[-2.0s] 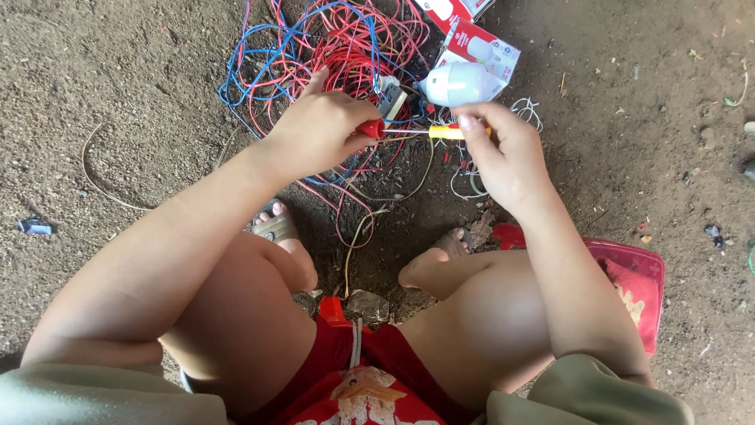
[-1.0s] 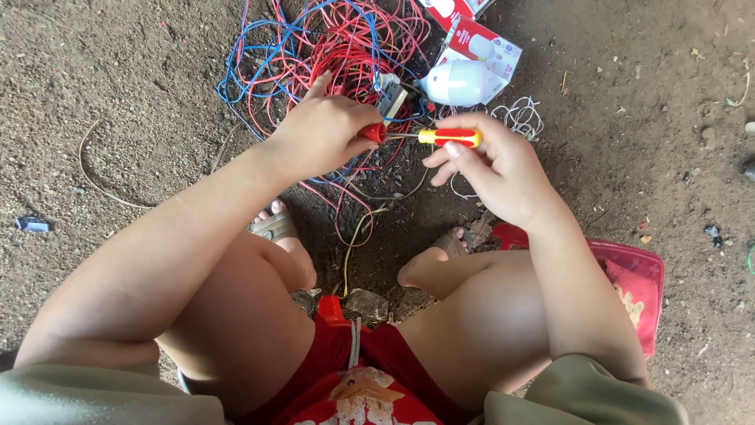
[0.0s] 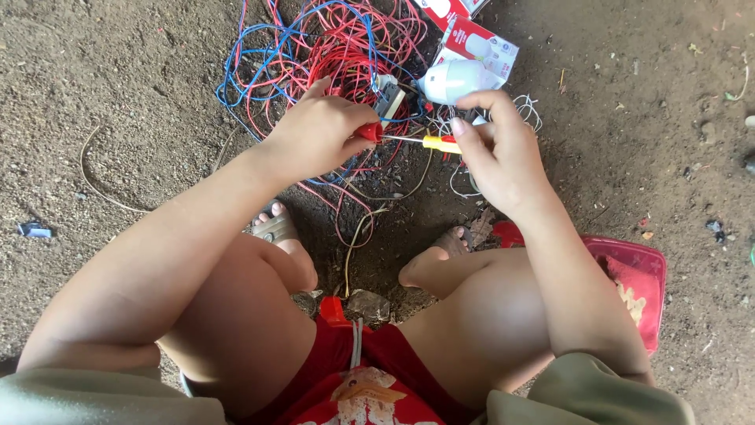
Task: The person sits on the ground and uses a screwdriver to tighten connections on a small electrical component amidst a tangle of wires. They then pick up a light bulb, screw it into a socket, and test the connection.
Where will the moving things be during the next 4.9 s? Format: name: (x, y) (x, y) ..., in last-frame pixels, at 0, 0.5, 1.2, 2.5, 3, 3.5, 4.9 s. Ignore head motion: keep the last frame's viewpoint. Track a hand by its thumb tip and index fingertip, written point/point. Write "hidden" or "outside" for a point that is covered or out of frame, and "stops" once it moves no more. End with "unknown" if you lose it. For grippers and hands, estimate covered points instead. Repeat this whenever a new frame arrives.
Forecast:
yellow and red screwdriver: (439, 143) (432, 150) (437, 135) (435, 136) (443, 143) (469, 133) (456, 177)
red lamp socket: (372, 132) (371, 131) (371, 131) (371, 136) (373, 135) (358, 124) (289, 86)
left hand: (364, 145)/(369, 130) (365, 144)/(368, 129) (362, 141)/(367, 127) (362, 147)/(369, 130) (373, 147)/(373, 130) (360, 140)/(358, 117) (285, 102)/(288, 85)
right hand: (461, 130)/(462, 107) (462, 170)/(434, 148) (458, 138)/(450, 142) (449, 153)/(447, 129) (464, 125)/(462, 161) (491, 118)/(489, 150) (469, 177)/(467, 174)

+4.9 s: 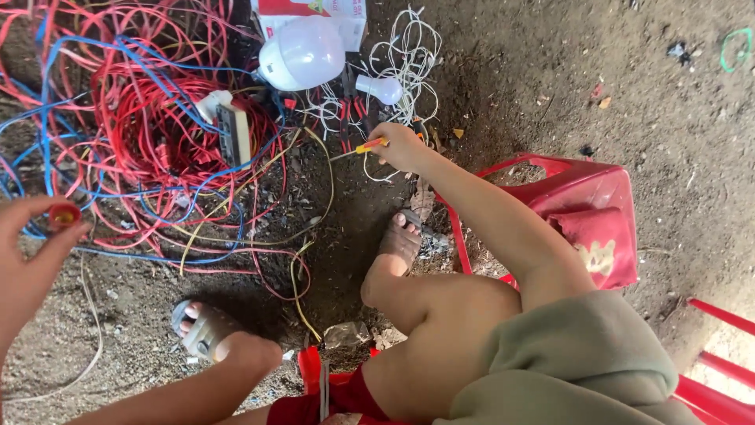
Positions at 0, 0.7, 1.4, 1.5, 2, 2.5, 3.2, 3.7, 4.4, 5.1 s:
yellow and red screwdriver: (366, 148) (380, 144) (380, 152) stops
red lamp socket: (63, 216) (63, 186) (64, 221) (70, 224) (106, 190) (83, 164) stops
small white light bulb: (387, 91) (387, 91) (387, 91) (389, 93) (396, 111) (309, 182) (241, 224) (243, 230) (219, 267) (255, 228)
small white socket adapter: (365, 84) (365, 84) (365, 84) (368, 84) (373, 97) (270, 177) (218, 239) (212, 250) (191, 275) (220, 252)
left hand: (83, 227)/(68, 208) (76, 194)/(66, 171) (73, 228)/(68, 217) (81, 230)/(75, 222) (105, 212)/(96, 184) (168, 226)/(145, 163) (236, 246)/(224, 222) (231, 274)/(235, 247) (212, 300)/(195, 304) (256, 257)/(239, 248)
right hand: (376, 150)/(372, 146) (404, 134)/(397, 124) (393, 118)/(399, 80) (387, 117)/(393, 80) (401, 127)/(403, 100) (315, 183)/(307, 157) (221, 211)/(234, 202) (234, 225)/(237, 208) (233, 271)/(210, 243) (249, 242)/(249, 213)

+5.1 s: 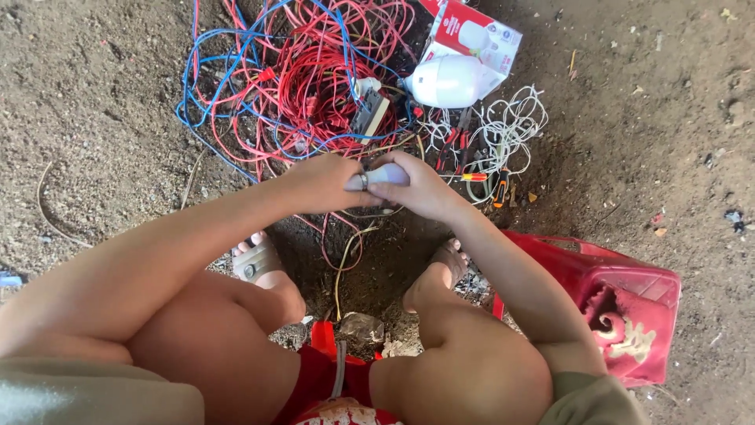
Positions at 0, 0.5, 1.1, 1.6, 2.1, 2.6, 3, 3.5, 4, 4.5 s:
small white light bulb: (387, 177) (385, 181) (384, 185) (443, 154) (430, 159) (421, 165) (427, 161) (426, 149) (431, 136) (430, 136)
small white socket adapter: (354, 182) (354, 185) (342, 195) (317, 161) (355, 188) (339, 177) (292, 158) (277, 134) (284, 138) (304, 146)
left hand: (377, 199)/(356, 189) (362, 203)/(347, 205) (361, 202)/(345, 210) (336, 172)/(337, 180) (374, 194)/(402, 136) (358, 184)/(371, 155) (308, 166)/(302, 158) (287, 137)/(281, 125) (287, 147)/(283, 116) (295, 138)/(302, 111)
right hand: (371, 186)/(374, 166) (368, 195)/(372, 168) (370, 200)/(376, 164) (430, 171)/(445, 137) (425, 169)/(431, 142) (411, 177)/(419, 149) (418, 169)/(426, 148) (420, 152)/(424, 141) (424, 135)/(432, 129) (424, 135)/(432, 131)

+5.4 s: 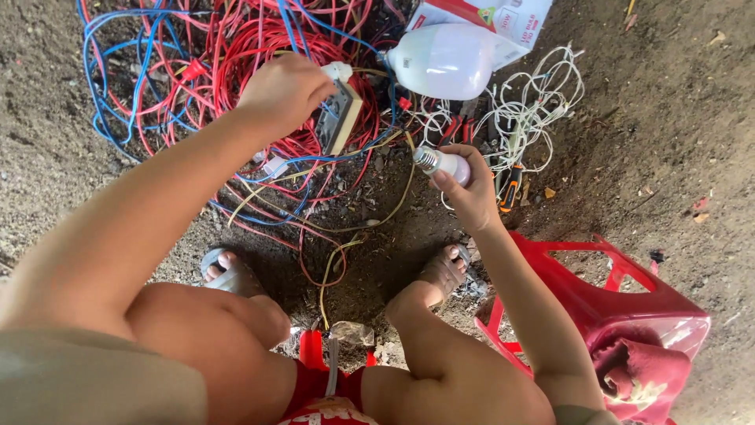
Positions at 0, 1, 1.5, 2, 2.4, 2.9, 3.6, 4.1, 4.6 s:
small white light bulb: (446, 166) (451, 174) (431, 189) (680, 331) hidden outside hidden outside outside
white lamp socket with yellow cord: (335, 73) (337, 67) (267, 102) outside outside outside outside outside outside
left hand: (331, 85)/(326, 96) (325, 81)/(331, 72) (261, 115)/(240, 31) unknown
right hand: (435, 176)/(444, 150) (441, 182)/(449, 157) (422, 205)/(429, 164) (665, 350)/(752, 289) unknown

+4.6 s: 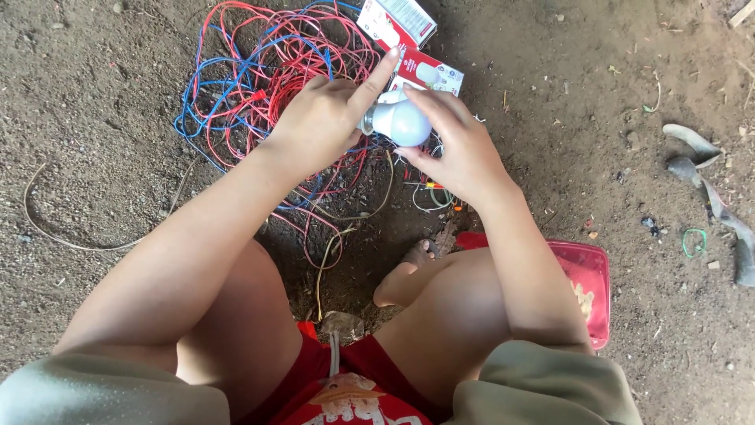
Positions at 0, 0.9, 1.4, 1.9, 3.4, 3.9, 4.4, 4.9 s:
small white light bulb: (400, 123) (388, 120) (382, 121) (387, 127) (372, 138) (367, 141) stops
white lamp socket with yellow cord: (362, 122) (350, 121) (348, 120) (351, 131) (344, 139) stops
left hand: (354, 120)/(387, 54) (344, 130)/(377, 55) (343, 123)/(376, 52) (346, 119)/(387, 63) (335, 133)/(375, 79) (327, 131)/(369, 80) (333, 147)/(350, 116) (332, 147)/(344, 128)
right hand: (406, 154)/(406, 90) (425, 92)/(399, 84) (396, 152)/(392, 97) (414, 106)/(400, 144) (387, 125)/(395, 157) (378, 156)/(379, 130) (372, 164)/(374, 119) (366, 153)/(380, 115)

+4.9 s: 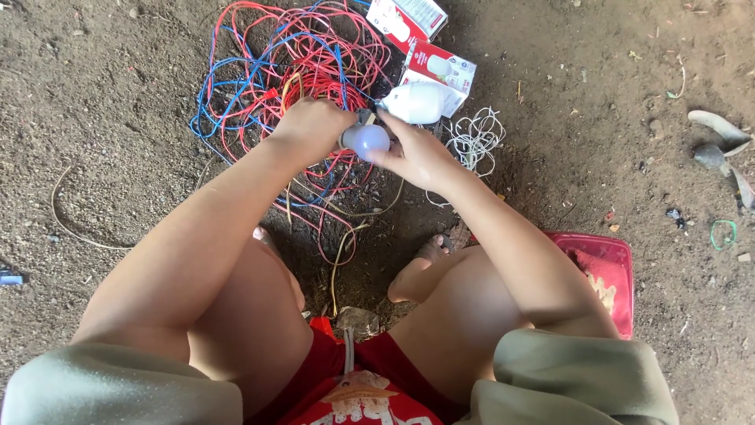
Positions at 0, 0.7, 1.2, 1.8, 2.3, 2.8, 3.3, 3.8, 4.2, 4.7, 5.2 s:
small white light bulb: (369, 142) (378, 131) (381, 131) (388, 125) (389, 118) (389, 117) (380, 145) (381, 126) (381, 127) (373, 150) (376, 142)
white lamp socket with yellow cord: (346, 137) (353, 130) (355, 133) (363, 129) (366, 126) (366, 124) (359, 144) (361, 130) (362, 130) (355, 148) (358, 141)
left hand: (335, 144)/(347, 125) (344, 144)/(352, 114) (351, 155)/(360, 112) (372, 137)/(354, 132) (349, 129)/(350, 127) (350, 130)/(349, 125) (363, 172)/(353, 160) (367, 148)/(358, 144) (369, 149)/(361, 140) (358, 174)/(348, 156) (351, 159)/(342, 150)
right hand: (368, 149)/(382, 111) (361, 143)/(386, 114) (368, 144)/(383, 113) (371, 123)/(382, 106) (377, 109)/(383, 107) (380, 94)/(383, 109) (363, 146)/(367, 128) (368, 129)/(373, 109) (368, 129)/(373, 108) (369, 162)/(363, 131) (370, 154)/(369, 129)

